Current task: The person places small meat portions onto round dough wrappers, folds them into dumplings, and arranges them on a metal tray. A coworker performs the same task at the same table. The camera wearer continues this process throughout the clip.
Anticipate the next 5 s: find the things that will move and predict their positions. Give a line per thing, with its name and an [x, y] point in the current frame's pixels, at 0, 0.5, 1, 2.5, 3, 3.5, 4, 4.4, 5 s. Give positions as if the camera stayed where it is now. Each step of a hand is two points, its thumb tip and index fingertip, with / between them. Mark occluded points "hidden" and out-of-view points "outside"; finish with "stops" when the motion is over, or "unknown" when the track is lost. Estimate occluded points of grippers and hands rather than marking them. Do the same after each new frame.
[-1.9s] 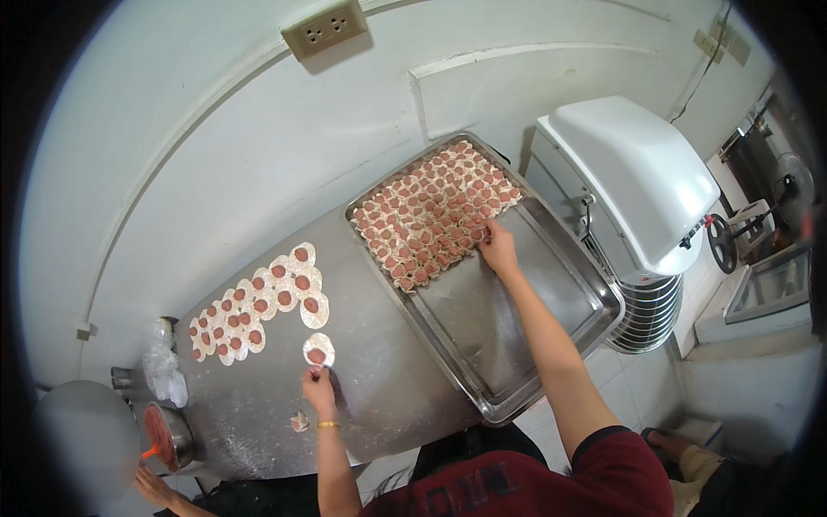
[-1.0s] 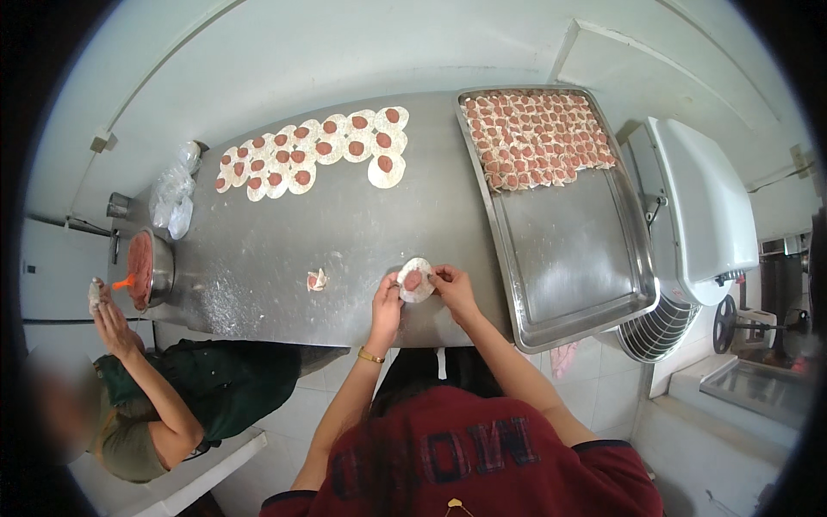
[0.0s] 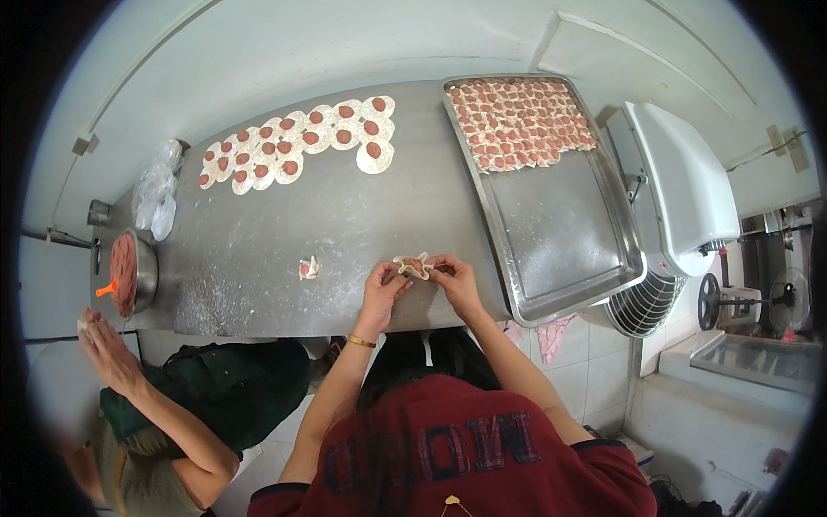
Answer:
round dough wrapper with meat: [413, 266] [424, 282] [424, 283] [428, 287] [432, 288] [425, 285] [562, 190] [563, 159] [563, 157]
left hand: [404, 274]/[401, 268] [414, 294]/[413, 280] [419, 290]/[413, 275] [426, 295]/[423, 282] [423, 295]/[422, 279] [400, 290]/[399, 278] [315, 284]/[290, 275] stops
right hand: [428, 278]/[426, 263] [437, 291]/[435, 267] [438, 292]/[432, 270] [442, 294]/[435, 281] [448, 295]/[441, 274] [434, 296]/[428, 281] [558, 193]/[559, 186] [558, 166]/[564, 154] [561, 167]/[564, 155]

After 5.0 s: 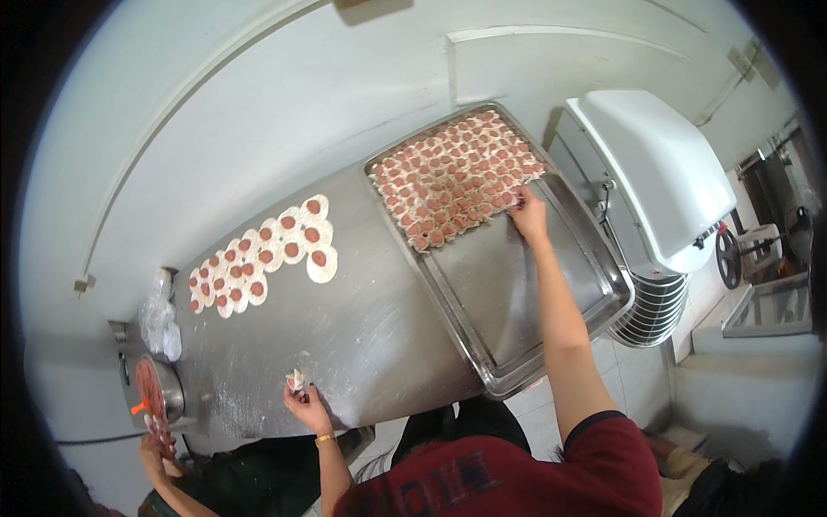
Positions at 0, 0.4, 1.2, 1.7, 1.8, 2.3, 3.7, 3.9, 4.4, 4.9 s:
folded meat dumpling: [297, 381] [309, 375] [448, 286] [528, 197] [522, 195] [527, 192] [528, 178] stops
round dough wrapper with meat: [322, 262] [322, 262] [322, 262] [328, 277] [341, 298] [353, 320] [351, 321] [352, 333] [376, 368] [376, 372]
left hand: [310, 387]/[289, 382] [321, 389]/[307, 375] [325, 314]/[318, 306] [328, 294]/[323, 297] [339, 318]/[334, 320] [350, 343]/[344, 343] [346, 328]/[344, 326] [347, 334]/[346, 327] [367, 366]/[373, 348] [369, 368]/[374, 350]
right hand: [517, 205]/[516, 190] [371, 340]/[358, 314] [448, 290]/[448, 274] [527, 202]/[531, 189] [521, 201]/[525, 188] [521, 203]/[520, 186] [530, 212]/[527, 200] [485, 256]/[478, 249] [499, 225]/[491, 219] [472, 247]/[464, 237]

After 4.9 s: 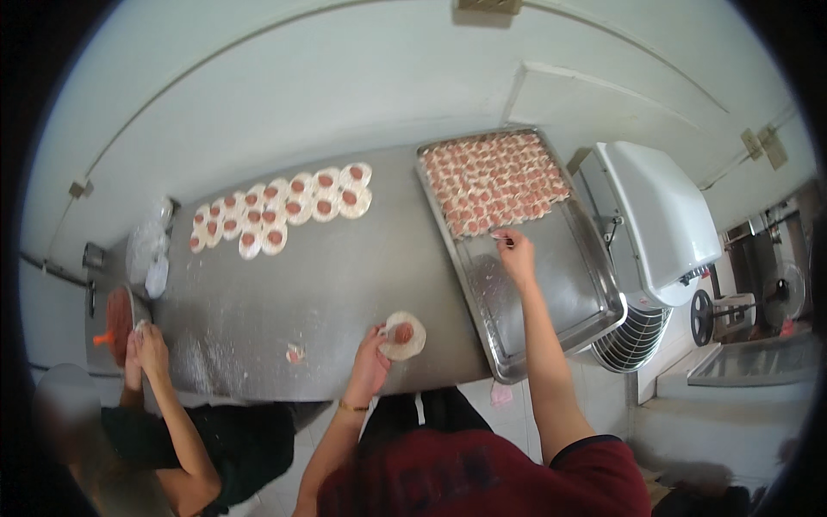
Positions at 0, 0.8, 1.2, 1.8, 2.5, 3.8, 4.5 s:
round dough wrapper with meat: [403, 335] [406, 332] [407, 338] [400, 338] [403, 329] [418, 344] [426, 340]
left hand: [384, 336]/[390, 321] [391, 338]/[388, 326] [392, 327]/[391, 318] [386, 344]/[388, 331] [393, 331]/[395, 328] [412, 350]/[410, 341] [425, 347]/[415, 339]
right hand: [496, 245]/[491, 235] [419, 326]/[417, 322] [415, 316]/[413, 319] [417, 335]/[411, 326] [417, 337]/[415, 326] [431, 347]/[427, 334] [438, 344]/[431, 330]

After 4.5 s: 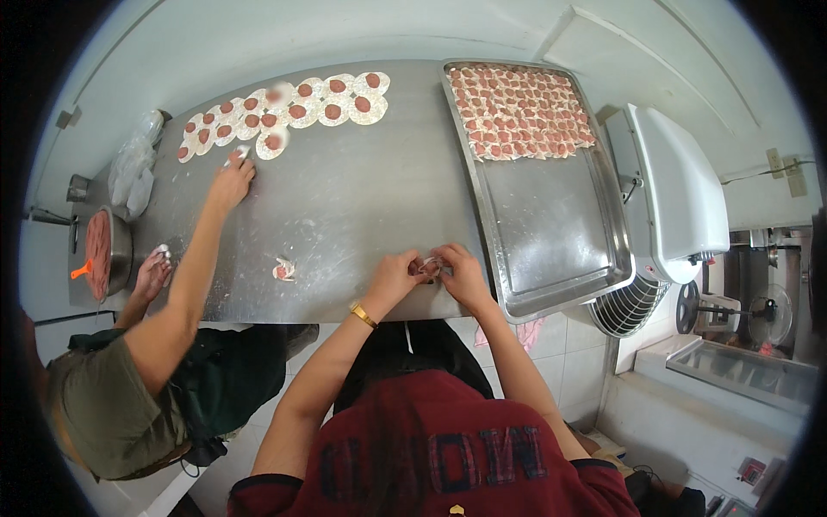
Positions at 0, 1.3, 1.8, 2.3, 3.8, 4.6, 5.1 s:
round dough wrapper with meat: [430, 265] [425, 269] [436, 258] [577, 161] hidden hidden hidden
folded meat dumpling: [283, 270] [283, 270] [283, 270] [274, 277] [348, 248] [588, 167] [579, 157]
round dough wrapper with meat: [367, 107] [367, 107] [367, 107] [367, 107] [367, 107] [367, 107] [388, 144]
left hand: [426, 273]/[417, 263] [422, 275]/[418, 262] [293, 273]/[267, 260] [288, 291]/[264, 277] [338, 263]/[343, 243] [349, 131]/[341, 135] [365, 179]/[358, 179]
right hand: [441, 271]/[435, 255] [440, 277]/[430, 256] [442, 264]/[438, 246] [573, 166]/[583, 158] [358, 256]/[352, 239] [584, 171]/[590, 168] [574, 164]/[580, 155]

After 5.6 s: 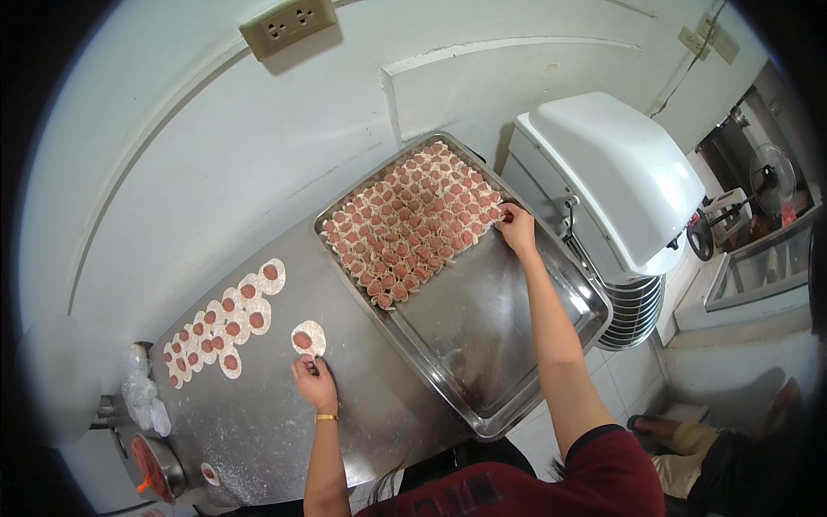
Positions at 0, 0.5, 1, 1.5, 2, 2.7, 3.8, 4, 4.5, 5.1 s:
round dough wrapper with meat: [306, 340] [309, 352] [332, 399] [347, 411] [351, 418] [364, 427] [374, 448] [372, 449] [377, 449] [378, 445]
left hand: [316, 359]/[312, 361] [320, 367]/[315, 367] [336, 404]/[329, 398] [350, 407]/[348, 402] [351, 410]/[351, 403] [368, 420]/[360, 413] [388, 438]/[376, 429] stops
right hand: [499, 221]/[498, 208] [506, 222]/[505, 207] [362, 389]/[360, 376] [373, 387]/[372, 377] [370, 398]/[366, 389] [386, 416]/[380, 401] [400, 425]/[388, 419] [396, 427]/[387, 424] [402, 425]/[386, 421] [404, 424]/[389, 418]

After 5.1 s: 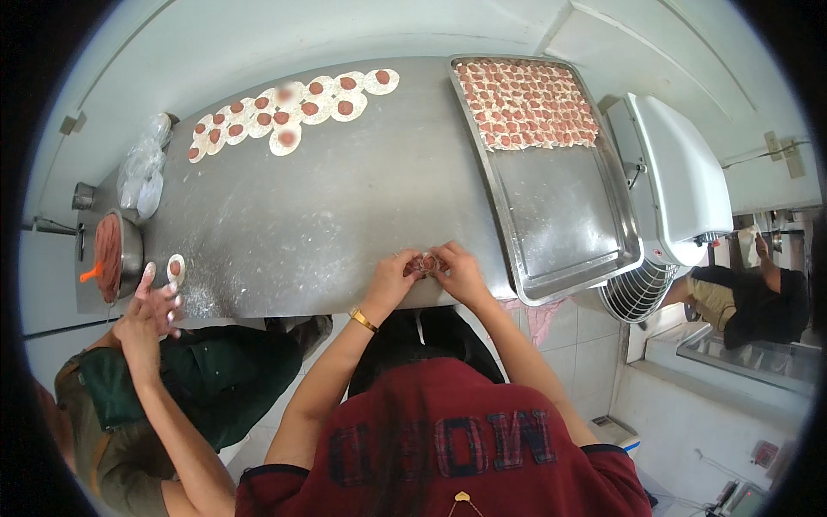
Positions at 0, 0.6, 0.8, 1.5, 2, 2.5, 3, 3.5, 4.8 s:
round dough wrapper with meat: [425, 264] [425, 262] [408, 261] [542, 201] [594, 156] stops
left hand: [421, 271]/[417, 257] [409, 269]/[407, 256] [397, 259]/[404, 254] [390, 234]/[392, 223] [380, 240]/[381, 233] unknown
right hand: [441, 266]/[431, 254] [438, 273]/[425, 251] [421, 270]/[412, 251] [539, 207]/[545, 194] [589, 161]/[596, 155] [588, 156]/[604, 152] [588, 155]/[595, 154] [592, 155]/[595, 154] [595, 158]/[594, 153]

